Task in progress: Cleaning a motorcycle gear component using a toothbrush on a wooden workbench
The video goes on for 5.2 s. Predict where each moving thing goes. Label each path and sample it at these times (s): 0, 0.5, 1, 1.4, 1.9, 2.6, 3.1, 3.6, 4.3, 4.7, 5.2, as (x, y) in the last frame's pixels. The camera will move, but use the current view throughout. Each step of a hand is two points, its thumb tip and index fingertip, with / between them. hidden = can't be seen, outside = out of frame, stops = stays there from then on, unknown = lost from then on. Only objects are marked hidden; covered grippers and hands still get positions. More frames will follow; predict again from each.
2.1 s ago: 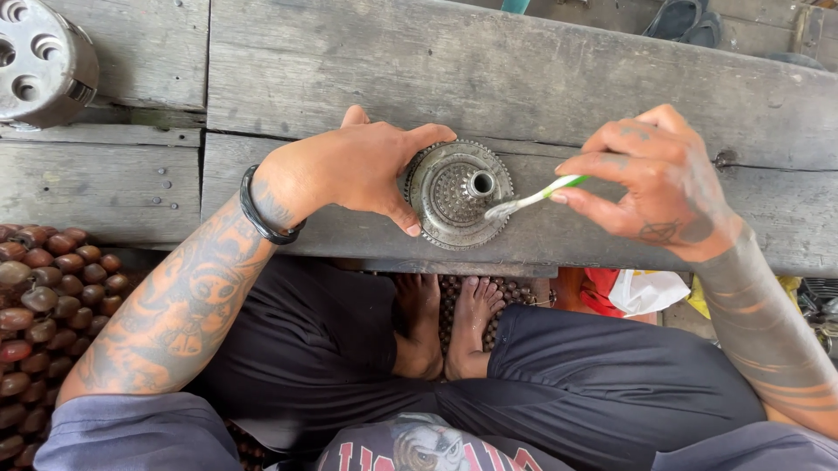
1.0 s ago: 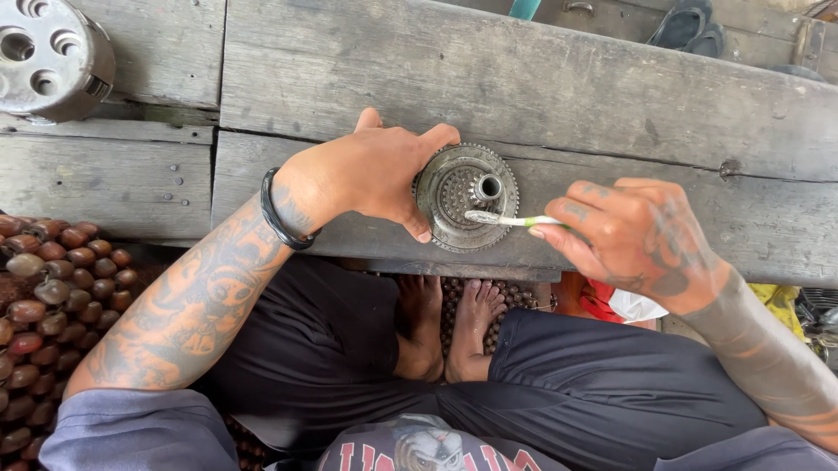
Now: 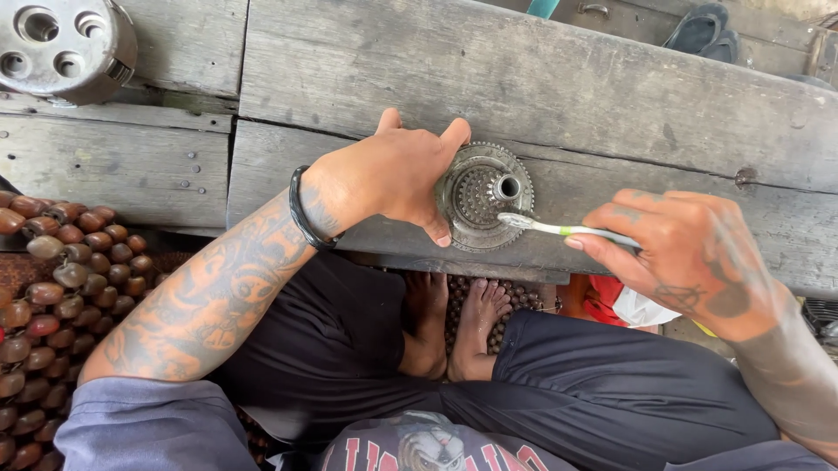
white and green toothbrush: (574, 232) (536, 227) (586, 232) (568, 236) (551, 235) (554, 248) (555, 245) (551, 247) (548, 254) (553, 247) (555, 246)
left hand: (442, 254)/(447, 160) (442, 252)/(452, 159) (442, 254)/(448, 159) (438, 252)/(467, 154) (435, 262)/(463, 161) (420, 247)/(437, 173) (417, 230)/(472, 155) (418, 230)/(464, 166) stops
right hand: (578, 239)/(591, 234) (534, 230)/(559, 234) (594, 238)/(607, 250) (572, 241)/(590, 242) (552, 241)/(572, 237) (563, 252)/(570, 252) (556, 249)/(559, 247) (551, 253)/(551, 246) (549, 257)/(553, 253) (555, 253)/(553, 244) (555, 252)/(556, 243)

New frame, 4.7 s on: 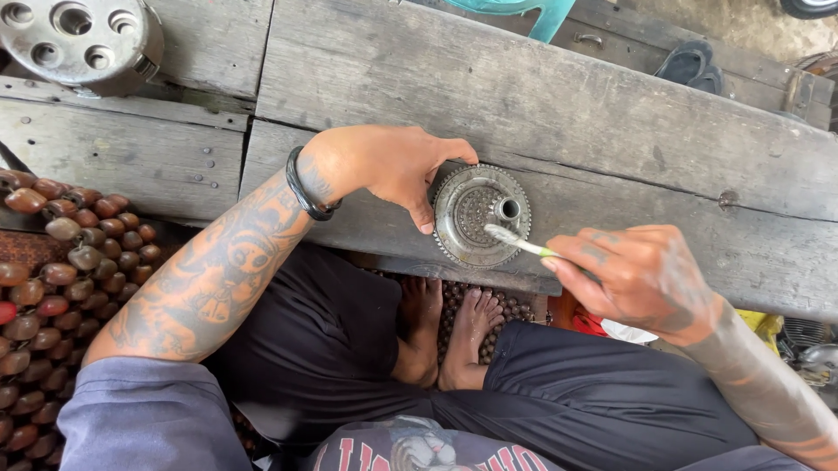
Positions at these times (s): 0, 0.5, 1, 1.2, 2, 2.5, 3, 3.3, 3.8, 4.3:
white and green toothbrush: (550, 254) (551, 253) (552, 251) (546, 255) (592, 206) (584, 226) (605, 208) (592, 213) (589, 220) (591, 220)
right hand: (551, 259)/(550, 251) (551, 259)/(552, 251) (552, 257)/(551, 248) (545, 263)/(543, 254) (570, 219)/(571, 202) (551, 234)/(559, 220) (589, 217)/(594, 196) (567, 223)/(573, 203) (562, 227)/(567, 208) (560, 230)/(574, 203)

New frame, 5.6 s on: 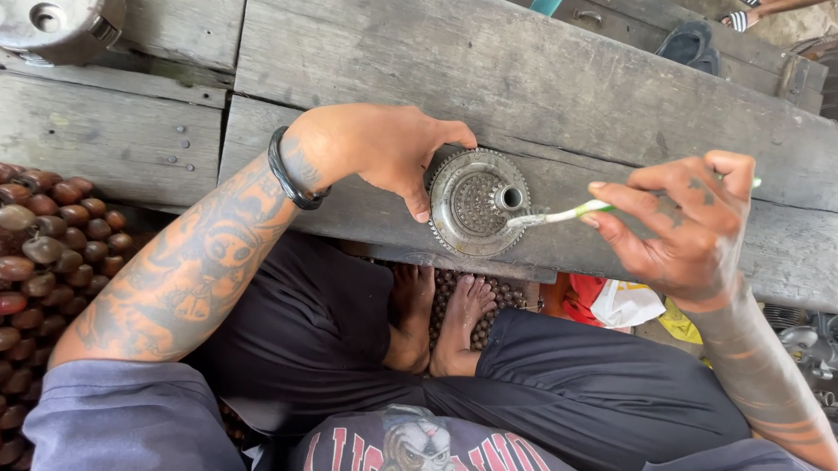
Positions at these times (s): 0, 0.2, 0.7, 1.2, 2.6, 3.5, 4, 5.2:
white and green toothbrush: (605, 204) (621, 190) (610, 192) (622, 196) (587, 194) (605, 180) (582, 197) (594, 186)
left hand: (413, 220)/(469, 153) (413, 220)/(470, 149) (415, 222)/(471, 151) (423, 234)/(456, 147) (430, 249)/(491, 148) (427, 246)/(499, 149) (426, 247)/(495, 151) (425, 247)/(499, 142)
right hand: (587, 214)/(592, 193) (606, 199)/(613, 176) (592, 199)/(603, 179) (604, 199)/(610, 187) (563, 204)/(570, 191) (583, 184)/(589, 178) (556, 208)/(563, 194) (575, 193)/(583, 179)

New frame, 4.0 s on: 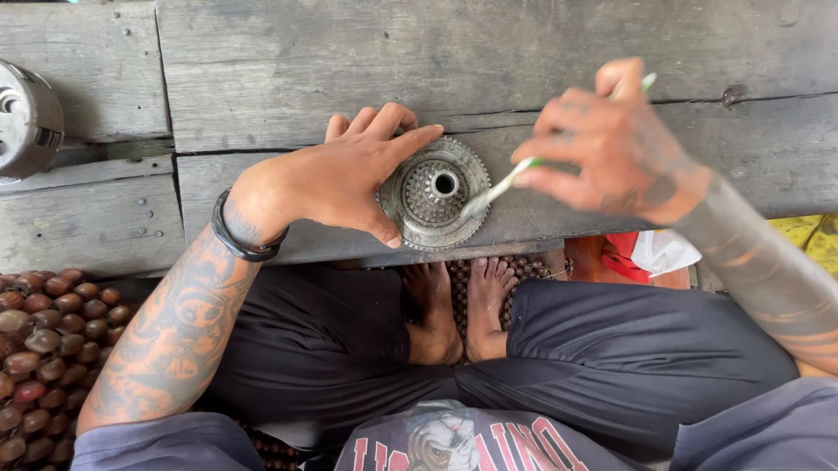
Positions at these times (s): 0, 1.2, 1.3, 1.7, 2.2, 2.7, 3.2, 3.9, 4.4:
white and green toothbrush: (537, 158) (542, 145) (541, 155) (550, 137) (554, 133) (554, 132) (542, 147) (560, 123) (534, 167)
left hand: (394, 249)/(441, 133) (393, 249)/(440, 124) (393, 248)/(437, 125) (395, 249)/(439, 125) (395, 250)/(439, 125) (396, 249)/(441, 123) (398, 249)/(440, 124) (422, 274)/(428, 131) (412, 264)/(437, 146)
right hand: (511, 177)/(519, 160) (522, 158)/(530, 140) (515, 169)/(524, 152) (524, 151)/(532, 133) (529, 144)/(536, 131) (526, 144)/(536, 130) (514, 164)/(525, 143) (539, 145)/(547, 123) (519, 191)/(526, 169)

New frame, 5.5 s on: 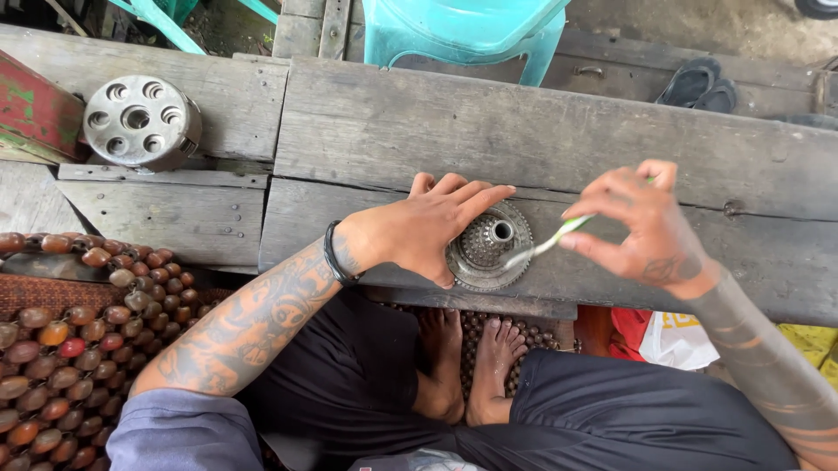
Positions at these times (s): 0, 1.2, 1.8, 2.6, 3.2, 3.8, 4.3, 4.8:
left hand: (444, 290)/(513, 191) (462, 300)/(507, 189) (458, 292)/(511, 195) (460, 294)/(511, 196) (459, 293)/(509, 197) (459, 296)/(509, 196) (460, 298)/(502, 195) (463, 301)/(506, 192)
right hand: (561, 240)/(569, 223) (563, 229)/(574, 215) (560, 233)/(568, 221) (564, 233)/(573, 223) (569, 225)/(579, 214) (563, 232)/(575, 219) stops

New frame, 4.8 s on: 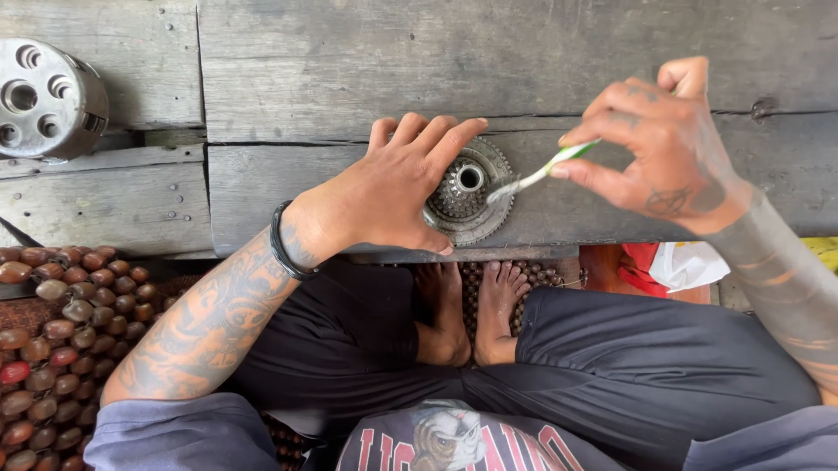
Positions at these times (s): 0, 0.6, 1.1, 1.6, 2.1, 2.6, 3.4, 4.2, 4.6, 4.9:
white and green toothbrush: (571, 153) (560, 166) (570, 158) (571, 155) (567, 155) (576, 149) (584, 137) (566, 169) (552, 195) (553, 193)
left hand: (446, 256)/(482, 124) (443, 260)/(483, 127) (444, 256)/(487, 129) (432, 244)/(490, 136) (424, 248)/(485, 125) (437, 258)/(486, 120) (430, 251)/(486, 126) (432, 255)/(481, 123) stops
right hand: (547, 166)/(564, 143) (537, 183)/(555, 157) (545, 178)/(563, 150) (541, 172)/(566, 148) (538, 175)/(560, 153) (545, 172)/(565, 147) (559, 158)/(574, 136) (542, 179)/(569, 161) (549, 198)/(548, 188) (556, 191)/(558, 190)

